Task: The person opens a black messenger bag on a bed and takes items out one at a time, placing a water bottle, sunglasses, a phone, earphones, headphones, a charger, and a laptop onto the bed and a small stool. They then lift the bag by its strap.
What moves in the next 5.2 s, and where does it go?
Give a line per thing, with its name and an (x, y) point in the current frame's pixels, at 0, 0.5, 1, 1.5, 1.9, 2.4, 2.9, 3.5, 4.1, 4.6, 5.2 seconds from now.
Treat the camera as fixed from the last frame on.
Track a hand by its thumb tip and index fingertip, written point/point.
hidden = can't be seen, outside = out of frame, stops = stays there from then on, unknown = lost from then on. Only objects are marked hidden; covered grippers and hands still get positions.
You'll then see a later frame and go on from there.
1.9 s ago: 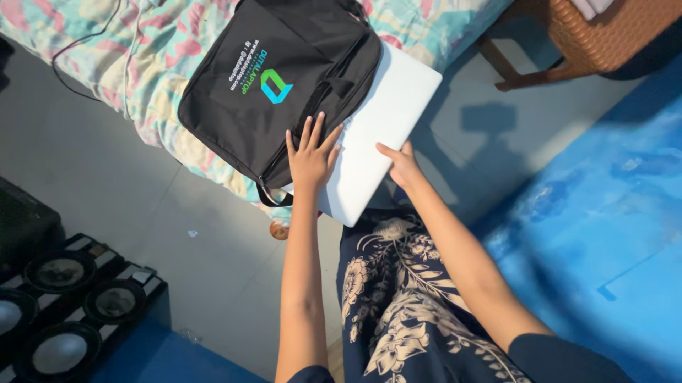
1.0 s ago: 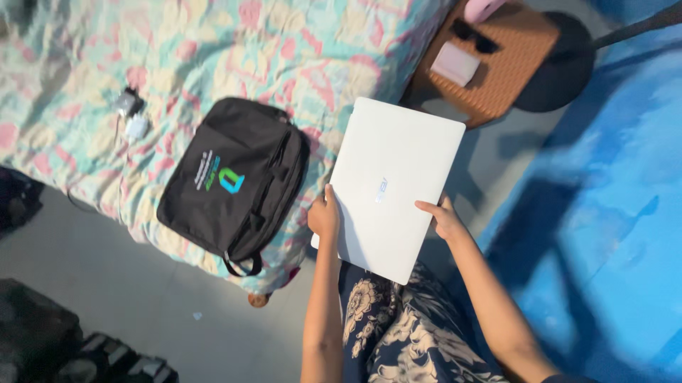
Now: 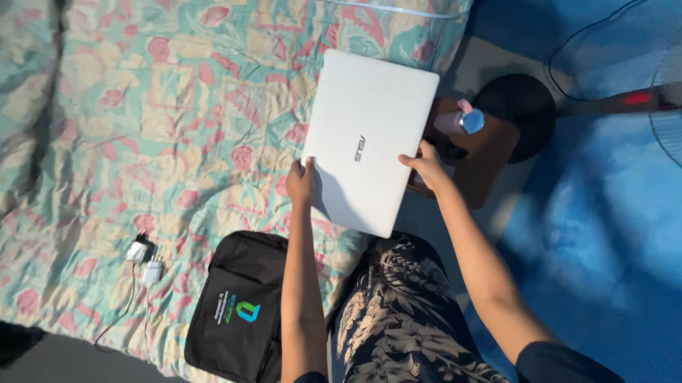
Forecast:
white ASUS laptop: (368, 144) (364, 89) (361, 83) (358, 98) stops
black messenger bag with logo: (243, 309) (243, 309) (243, 309) (243, 309) (243, 309) (255, 301) (257, 305) (257, 310) (255, 312) (234, 374) outside
left hand: (313, 149)/(302, 153) (313, 94)/(304, 100) (344, 103)/(318, 86) (372, 161)/(352, 142) (315, 260)/(285, 252) (319, 306)/(294, 294) (320, 309)/(297, 302) (330, 324)/(309, 316) (333, 343)/(320, 324) (288, 333)/(267, 318) (353, 345)/(327, 315)
right hand: (388, 151)/(393, 133) (372, 91)/(379, 77) (362, 88)/(382, 54) (362, 144)/(378, 114) (304, 257)/(299, 240) (296, 272)/(306, 246) (298, 295)/(315, 261) (302, 300)/(304, 280) (303, 312)/(312, 293) (268, 324)/(271, 308) outside/(357, 375)

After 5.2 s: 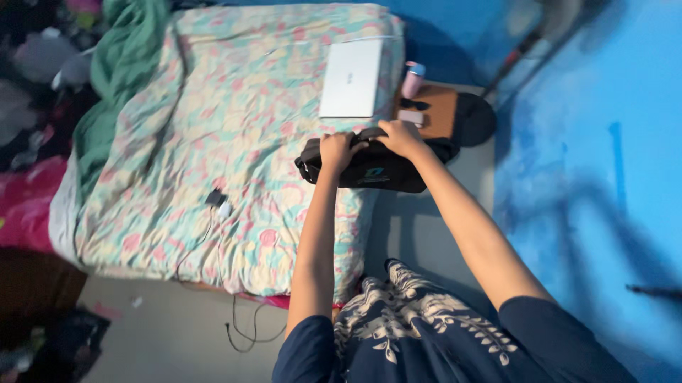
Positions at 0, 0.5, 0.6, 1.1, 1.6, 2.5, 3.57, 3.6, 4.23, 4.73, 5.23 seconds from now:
black messenger bag with logo: (373, 165) (489, 199) (511, 214) (635, 316) (664, 352) (610, 312) (585, 325) (585, 326) outside outside outside
left hand: (373, 143)/(354, 137) (495, 158)/(472, 139) (527, 169)/(500, 148) outside/(679, 238) outside outside/(656, 226) (645, 302)/(619, 263) (642, 300)/(612, 262) outside unknown
right hand: (365, 135)/(375, 124) (496, 146)/(516, 143) (536, 159)/(555, 158) outside outside outside outside outside outside unknown

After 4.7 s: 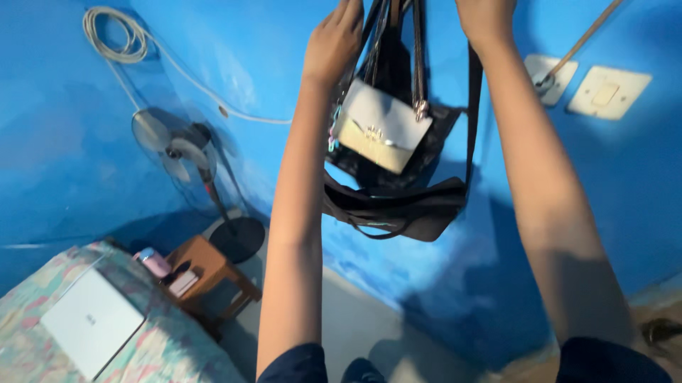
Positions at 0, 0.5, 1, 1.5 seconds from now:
black messenger bag with logo: (396, 209) (385, 166) (386, 182) (377, 192)
left hand: (357, 24)/(360, 4) outside (379, 1)/outside (369, 111)/(361, 80)

